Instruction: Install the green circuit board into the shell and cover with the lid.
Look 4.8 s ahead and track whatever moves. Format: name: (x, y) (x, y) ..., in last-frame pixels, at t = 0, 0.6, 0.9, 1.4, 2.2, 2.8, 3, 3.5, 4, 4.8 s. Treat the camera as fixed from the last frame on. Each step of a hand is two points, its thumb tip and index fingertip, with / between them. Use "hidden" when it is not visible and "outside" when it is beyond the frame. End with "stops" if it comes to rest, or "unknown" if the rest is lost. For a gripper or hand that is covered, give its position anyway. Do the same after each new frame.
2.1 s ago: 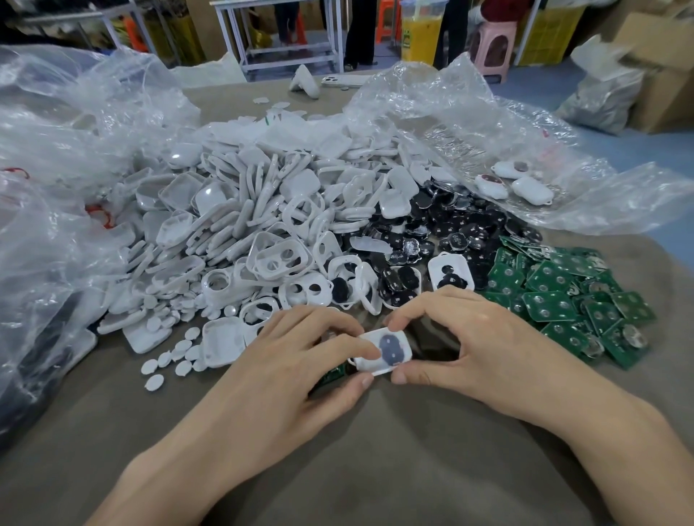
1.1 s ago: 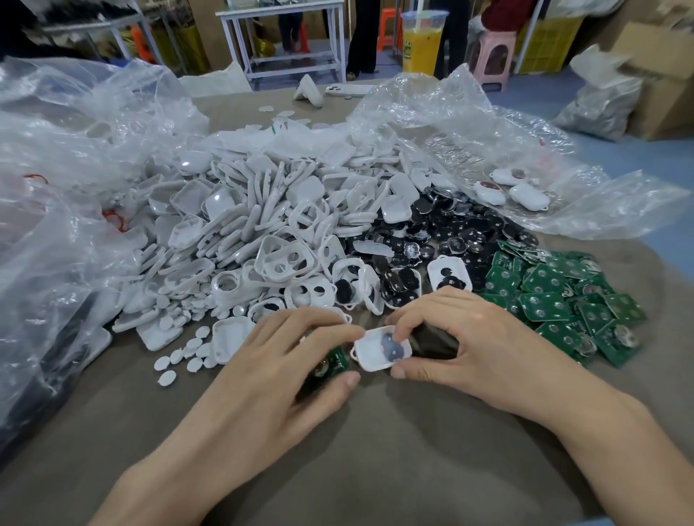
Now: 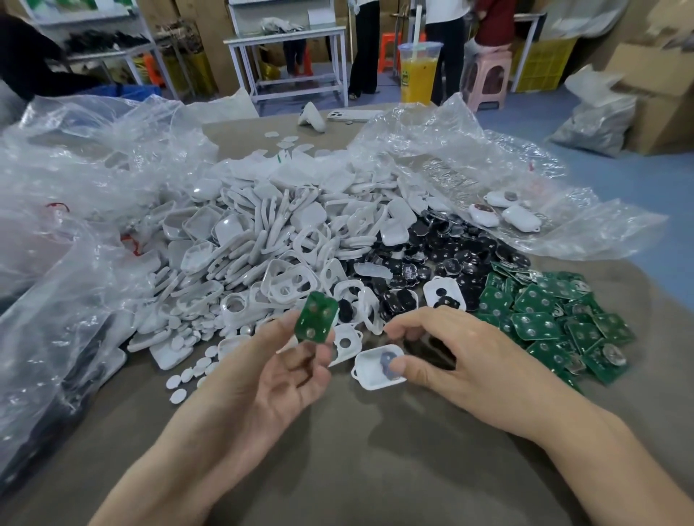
green circuit board: (317, 318) (354, 336) (372, 344) (378, 354) (388, 363) (389, 364) (388, 365) (381, 370) stops
left hand: (303, 322)/(327, 316) (337, 338)/(339, 335) (357, 354)/(359, 349) (368, 375)/(369, 367) (380, 378)/(380, 370) (379, 378)/(381, 372) (379, 377)/(381, 374) (358, 367)/(365, 366) (355, 379)/(362, 382) (355, 381)/(372, 377)
right hand: (393, 365)/(384, 330) (396, 335)/(384, 303) (386, 329)/(376, 322) (399, 366)/(386, 312) (388, 392)/(371, 324) (388, 392)/(373, 329) (388, 395)/(372, 333) (386, 392)/(386, 370) stops

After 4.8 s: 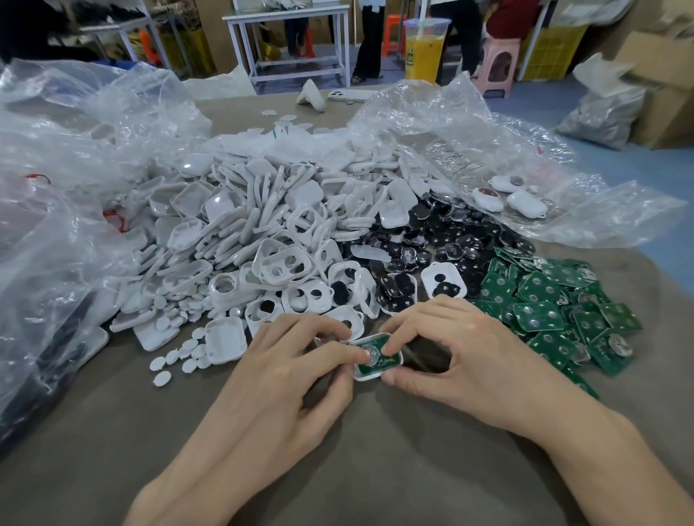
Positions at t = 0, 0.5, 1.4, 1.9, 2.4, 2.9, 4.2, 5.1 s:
white plastic lid: (394, 215) (394, 215) (394, 215) (394, 215) (394, 215) (399, 216) (330, 239) (333, 242)
left hand: (350, 367)/(368, 363) (348, 366)/(367, 360) (301, 309)/(303, 293) (345, 333)/(349, 319) (319, 302)/(323, 295) (291, 231)/(294, 226) (327, 243)/(335, 221) (311, 225)/(314, 216)
right hand: (384, 378)/(385, 358) (383, 378)/(379, 357) (400, 328)/(385, 302) (446, 271)/(424, 276) (439, 245)/(422, 225) (393, 246)/(381, 241) (344, 238)/(338, 227) (346, 244)/(331, 220)

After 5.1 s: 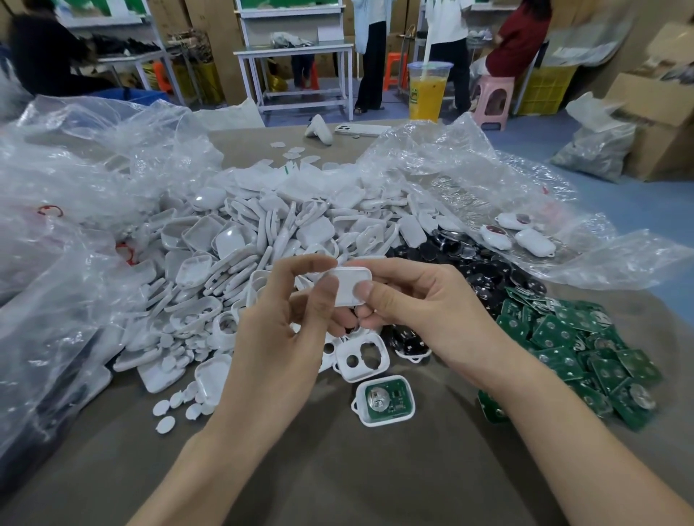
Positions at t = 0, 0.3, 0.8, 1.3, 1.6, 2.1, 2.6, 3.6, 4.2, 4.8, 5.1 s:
white plastic lid: (348, 286) (345, 282) (353, 281) (352, 280) (346, 282) (351, 286) (345, 289) (348, 343) (387, 398) (349, 356) (316, 329)
left hand: (328, 272)/(331, 262) (320, 271)/(335, 262) (347, 294)/(359, 255) (326, 288)/(349, 260) (329, 292)/(358, 278) (340, 296)/(364, 293) (325, 286)/(352, 278) (350, 367)/(346, 344) (383, 425)/(383, 408) (350, 384)/(343, 349) (318, 357)/(310, 327)
right hand: (361, 288)/(346, 265) (364, 287)/(351, 263) (375, 280)/(357, 254) (379, 271)/(358, 254) (368, 295)/(350, 258) (376, 285)/(352, 262) (368, 278)/(352, 272) (405, 300)/(384, 290) (391, 430)/(381, 339) (389, 430)/(377, 346) (394, 427)/(376, 351)

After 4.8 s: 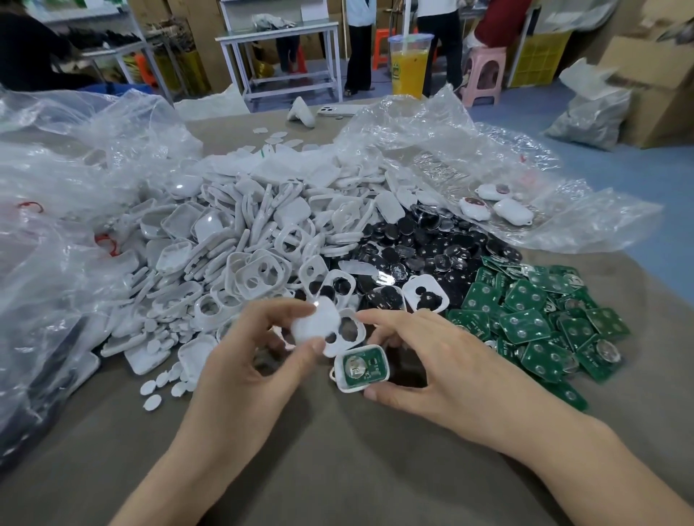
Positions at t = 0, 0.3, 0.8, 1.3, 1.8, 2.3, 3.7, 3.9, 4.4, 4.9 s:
white shell with red-ringed black button: (361, 368) (361, 369) (367, 368) (365, 370) (367, 370) (367, 369) (350, 280) (350, 284) (353, 277) (349, 280)
white plastic lid: (316, 323) (283, 299) (359, 365) (365, 365) (368, 365) (367, 365) (350, 275) (350, 280) (353, 273) (349, 277)
left hand: (321, 352)/(313, 319) (289, 328)/(280, 300) (360, 388)/(360, 364) (365, 392)/(368, 376) (364, 389)/(368, 385) (363, 393)/(367, 389) (341, 281)/(361, 255) (344, 284)/(364, 255) (345, 275)/(361, 253) (341, 290)/(342, 281)
right hand: (363, 394)/(351, 316) (367, 390)/(351, 321) (368, 392)/(352, 309) (369, 388)/(350, 319) (370, 393)/(373, 363) (372, 391)/(378, 371) (365, 282)/(355, 266) (367, 282)/(356, 270) (364, 278)/(357, 271) (369, 274)/(362, 266)

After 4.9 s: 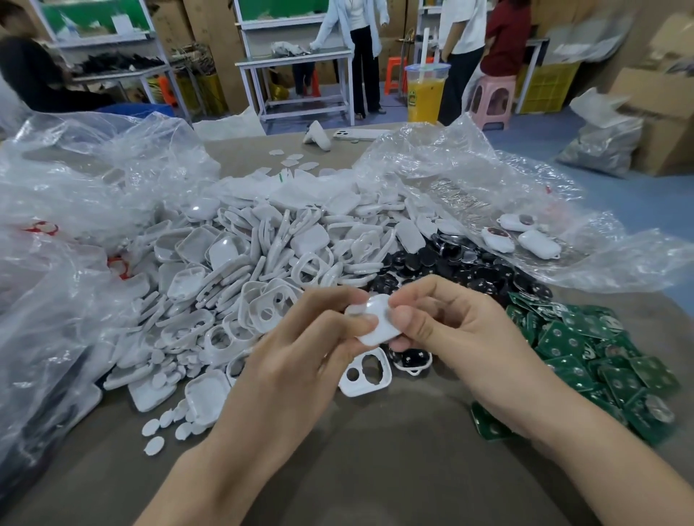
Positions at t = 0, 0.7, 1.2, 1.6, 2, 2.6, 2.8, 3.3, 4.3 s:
white shell with red-ringed black button: (375, 322) (375, 312) (375, 308) (371, 309) (377, 315) (377, 306) (370, 311) (373, 310) (373, 317)
white plastic lid: (375, 319) (375, 308) (374, 303) (370, 304) (377, 312) (375, 301) (368, 300) hidden hidden
left hand: (365, 332)/(368, 323) (377, 321)/(370, 308) (374, 317)/(372, 302) (370, 310)/(371, 303) (370, 314)/(381, 300) (368, 311)/(368, 297) (349, 304)/(356, 299) (355, 308)/(369, 297) (366, 319)/(380, 311)
right hand: (399, 318)/(390, 307) (388, 324)/(392, 309) (386, 317)/(394, 309) (380, 313)/(381, 305) (401, 295)/(375, 289) (408, 295)/(384, 291) (398, 304)/(376, 298) (389, 302)/(372, 283) (388, 318)/(365, 298)

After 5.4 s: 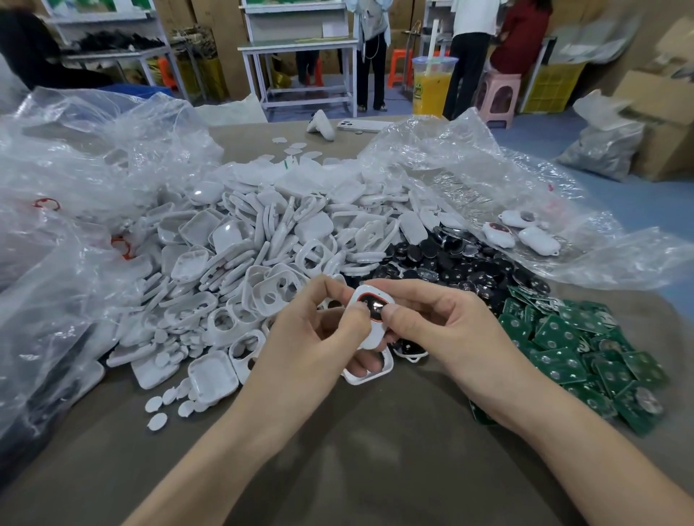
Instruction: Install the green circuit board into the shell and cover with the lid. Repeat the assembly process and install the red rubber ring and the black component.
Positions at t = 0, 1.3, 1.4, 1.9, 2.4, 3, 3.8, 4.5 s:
white shell with red-ringed black button: (369, 316) (492, 208) (483, 202) (473, 199) stops
empty white shell with cutouts: hidden hidden hidden hidden hidden (310, 216) (334, 240) (314, 222)
left hand: (364, 304)/(359, 314) (488, 199)/(493, 209) (474, 197)/(471, 201) (298, 282)/(286, 250) (270, 237)/(265, 226) (328, 219)/(314, 229) (283, 221)/(318, 228) (110, 240)/(114, 248)
right hand: (383, 309)/(366, 286) (543, 238)/(534, 218) (540, 239)/(537, 219) (402, 255)/(385, 228) (355, 261)/(350, 243) (349, 238)/(339, 208) (330, 235)/(334, 217) (316, 229)/(318, 195)

